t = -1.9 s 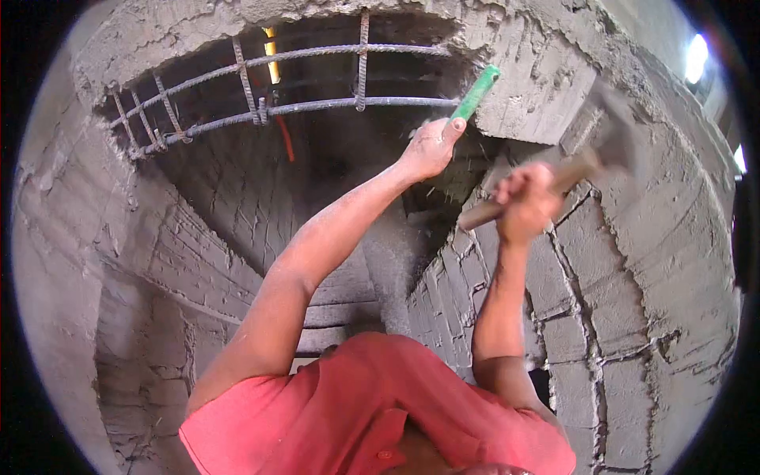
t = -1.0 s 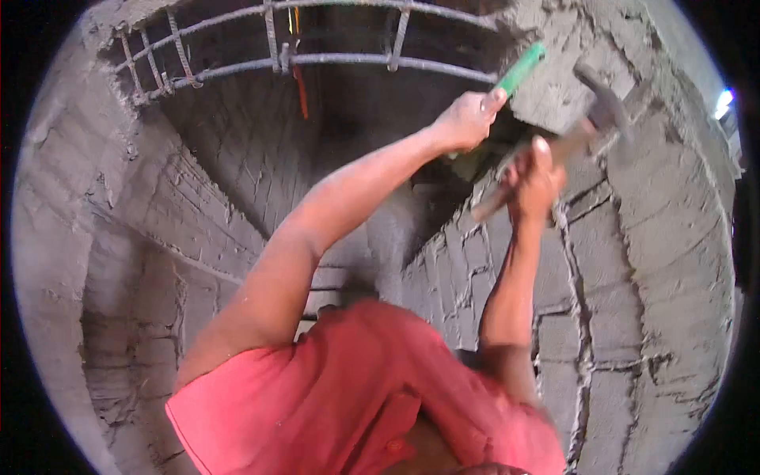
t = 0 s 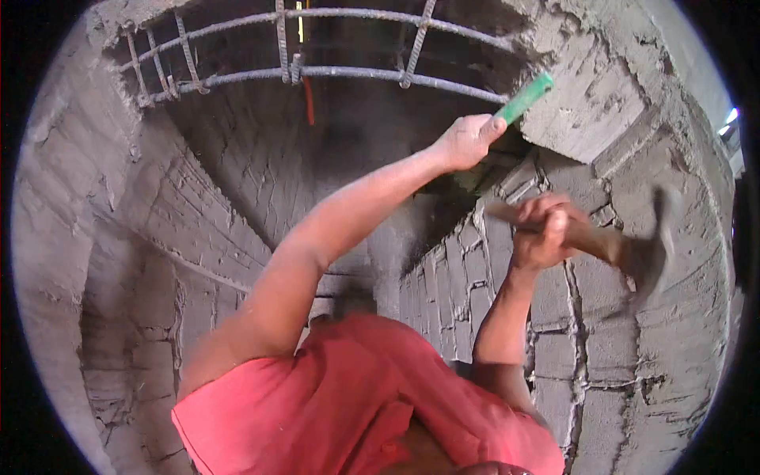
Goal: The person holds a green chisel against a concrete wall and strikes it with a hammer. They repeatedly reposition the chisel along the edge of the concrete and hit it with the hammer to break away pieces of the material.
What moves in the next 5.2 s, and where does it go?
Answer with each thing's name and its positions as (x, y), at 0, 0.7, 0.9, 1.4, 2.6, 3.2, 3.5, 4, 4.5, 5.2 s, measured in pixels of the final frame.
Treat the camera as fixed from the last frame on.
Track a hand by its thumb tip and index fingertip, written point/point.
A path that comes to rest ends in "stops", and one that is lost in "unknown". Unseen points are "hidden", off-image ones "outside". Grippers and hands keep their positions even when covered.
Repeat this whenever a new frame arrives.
green-handled chisel: (522, 101) (512, 115) (513, 111) (512, 93) stops
claw hammer with wooden handle: (588, 240) (535, 263) (544, 271) (532, 154) (631, 249) (563, 160) (603, 203) (623, 242) (639, 257) (520, 154)
left hand: (502, 120)/(486, 138) (497, 138)/(487, 141) (500, 131)/(489, 137) (501, 115)/(488, 125) (508, 117)/(495, 130) (505, 107)/(494, 127) (503, 113)/(489, 129) (495, 109)/(485, 126) stops
right hand: (559, 217)/(561, 211) (534, 266)/(518, 251) (551, 284)/(532, 254) (523, 153)/(523, 161) (645, 304)/(621, 203) (558, 173)/(547, 169) (595, 184)/(565, 179) (641, 240)/(599, 201) (654, 333)/(651, 232) (558, 187)/(527, 179)

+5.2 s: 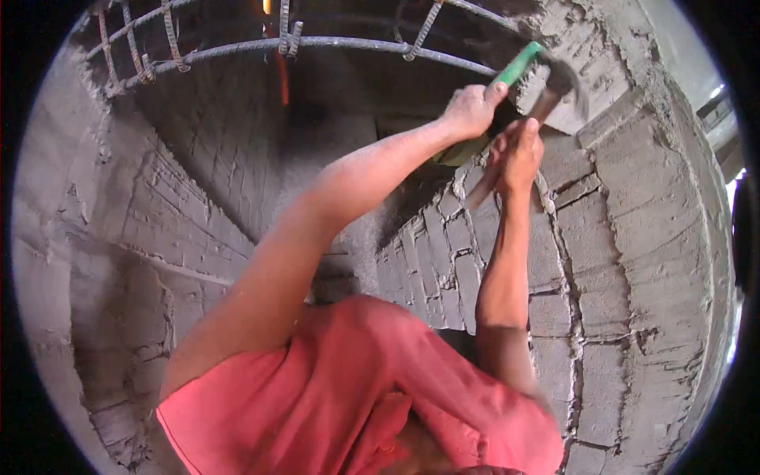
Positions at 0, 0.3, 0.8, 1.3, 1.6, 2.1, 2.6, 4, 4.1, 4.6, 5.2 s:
green-handled chisel: (514, 69) (513, 70) (516, 70) (510, 70) (507, 68) (503, 72) (503, 78) (485, 63) stops
claw hammer with wooden handle: (526, 128) (636, 247) (655, 245) (637, 224) (561, 151) (548, 142) (529, 136) (565, 187) (562, 212) (573, 201) (504, 117)
left hand: (503, 83)/(486, 101) (503, 83)/(485, 104) (503, 85)/(484, 109) (496, 82)/(486, 111) (494, 88)/(481, 115) (481, 90)/(468, 120) (487, 100)/(472, 126) (471, 74)/(441, 86) stops
right hand: (563, 160)/(532, 152) (632, 302)/(644, 219) (645, 253)/(630, 185) (642, 245)/(627, 188) (573, 149)/(541, 144) (559, 136)/(530, 134) (536, 121)/(516, 131) (567, 210)/(542, 167) (566, 244)/(559, 179) (570, 212)/(558, 165) (521, 118)/(495, 113)

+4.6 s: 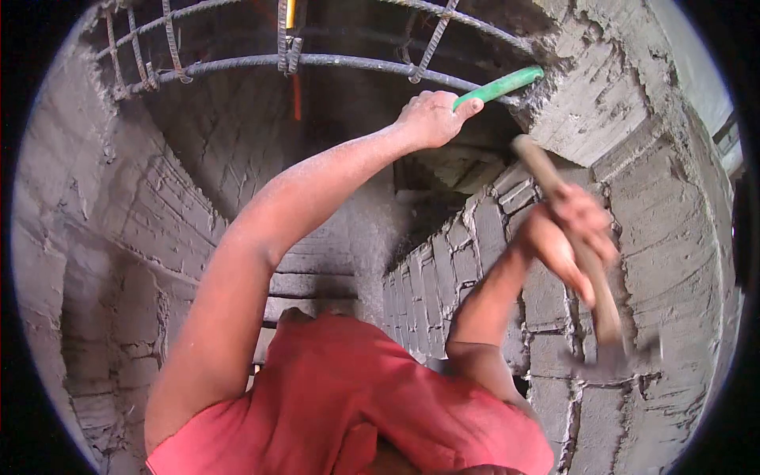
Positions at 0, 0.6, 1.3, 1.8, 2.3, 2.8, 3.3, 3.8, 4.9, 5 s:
green-handled chisel: (496, 88) (495, 87) (493, 87) (481, 108) (481, 97) (496, 82) (492, 72) (491, 70) (491, 60) (496, 64)
claw hammer with wooden handle: (582, 245) (513, 147) (614, 242) (583, 246) (533, 239) (515, 206) (509, 173) (472, 143) (474, 125) (485, 180)
left hand: (477, 100)/(449, 110) (480, 99)/(453, 111) (477, 98)/(448, 113) (456, 124)/(429, 127) (459, 113)/(435, 110) (471, 93)/(442, 76) (465, 76)/(442, 44) (463, 70)/(452, 34) (468, 63)/(459, 27) (469, 62)/(458, 26)
right hand: (578, 257)/(568, 203) (532, 149)/(504, 142) (622, 269)/(607, 210) (598, 274)/(572, 219) (531, 249)/(507, 222) (528, 216)/(498, 182) (534, 183)/(504, 152) (501, 146)/(469, 124) (492, 138)/(456, 122) (494, 180)/(466, 151)

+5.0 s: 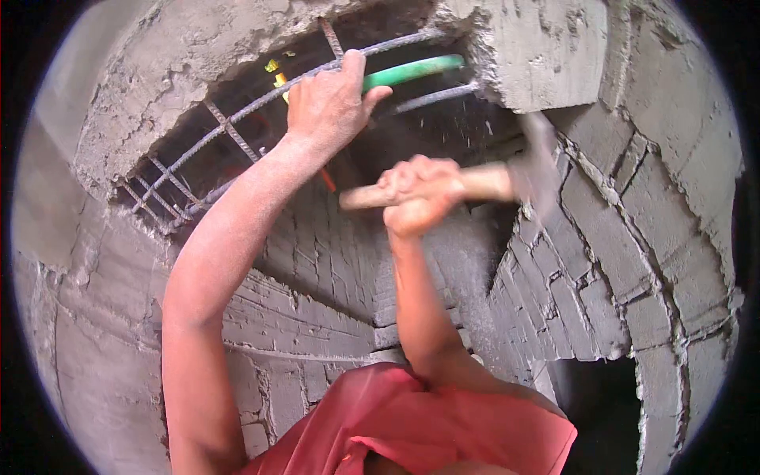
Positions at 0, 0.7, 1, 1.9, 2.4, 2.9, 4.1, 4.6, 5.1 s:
green-handled chisel: (408, 72) (414, 101) (462, 254) (477, 309) (446, 230) (464, 114) (465, 99) stops
claw hammer with wooden handle: (457, 186) (492, 225) (542, 241) (533, 298) (523, 308) (527, 259) (497, 160) (489, 195) (501, 205)
left hand: (386, 89)/(352, 68) (384, 129)/(355, 117) (434, 275)/(422, 267) (454, 324)/(442, 320) (433, 268)/(429, 260) (457, 148)/(460, 148) (456, 127)/(466, 136) (462, 127)/(464, 139) (464, 125)/(464, 137)
right hand: (464, 182)/(427, 169) (485, 223)/(461, 211) (534, 245)/(519, 213) (521, 298)/(524, 295) (508, 314)/(513, 294) (499, 277)/(508, 260) (478, 163)/(484, 169) (459, 190)/(468, 184) (466, 178)/(479, 177)

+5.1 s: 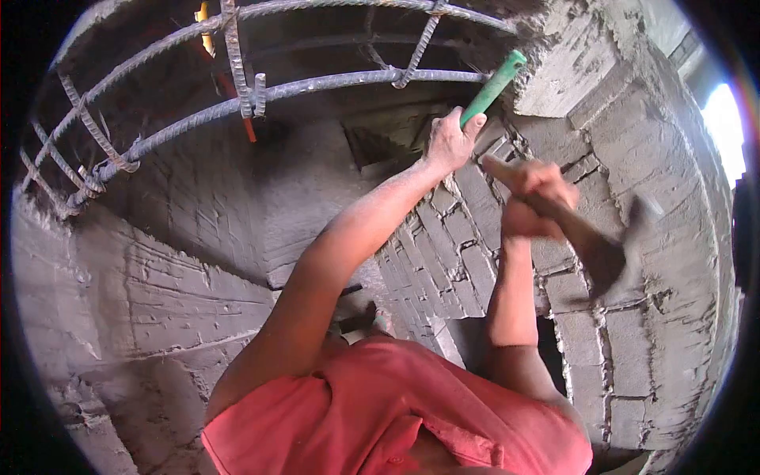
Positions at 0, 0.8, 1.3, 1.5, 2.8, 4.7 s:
claw hammer with wooden handle: (562, 217) (576, 203) (521, 132) (571, 209) (557, 182) (514, 137)
right hand: (553, 193)/(524, 180) (584, 221)/(553, 189) (521, 136)/(510, 150) (553, 194)/(529, 184) (535, 170)/(531, 154) (489, 140)/(499, 152)

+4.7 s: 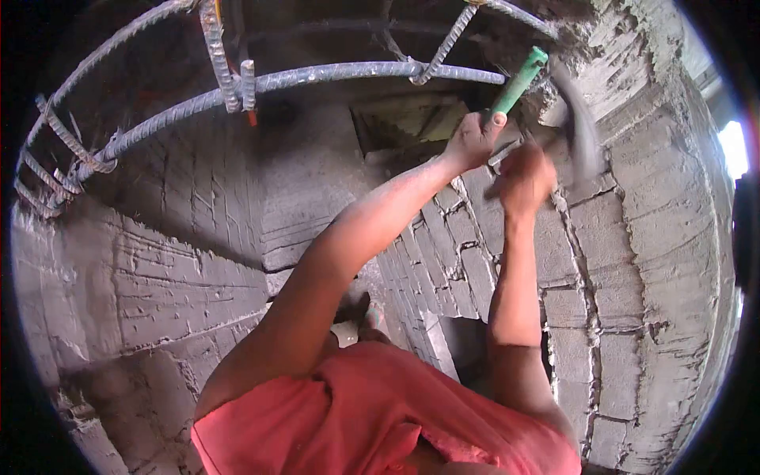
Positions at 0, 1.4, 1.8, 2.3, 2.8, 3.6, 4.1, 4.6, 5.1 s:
green-handled chisel: (517, 85) (514, 86) (515, 87) (514, 85) (520, 97) (543, 101) (517, 94) (520, 83) (510, 100)
claw hammer with wooden handle: (540, 154) (596, 212) (603, 215) (578, 198) (544, 141) (602, 260) (571, 231) (552, 154) (553, 247)
left hand: (505, 115)/(489, 130) (508, 115)/(487, 127) (507, 111)/(486, 123) (506, 112)/(486, 126) (522, 123)/(501, 140) (530, 136)/(506, 142) (503, 113)/(485, 120) (506, 110)/(489, 117) (498, 123)/(480, 123)
right hand: (513, 155)/(521, 167) (597, 214)/(563, 185) (602, 214)/(567, 185) (582, 204)/(556, 176) (551, 134)/(528, 150) (611, 280)/(588, 230) (576, 246)/(550, 210) (541, 154)/(534, 154) (551, 274)/(540, 218)

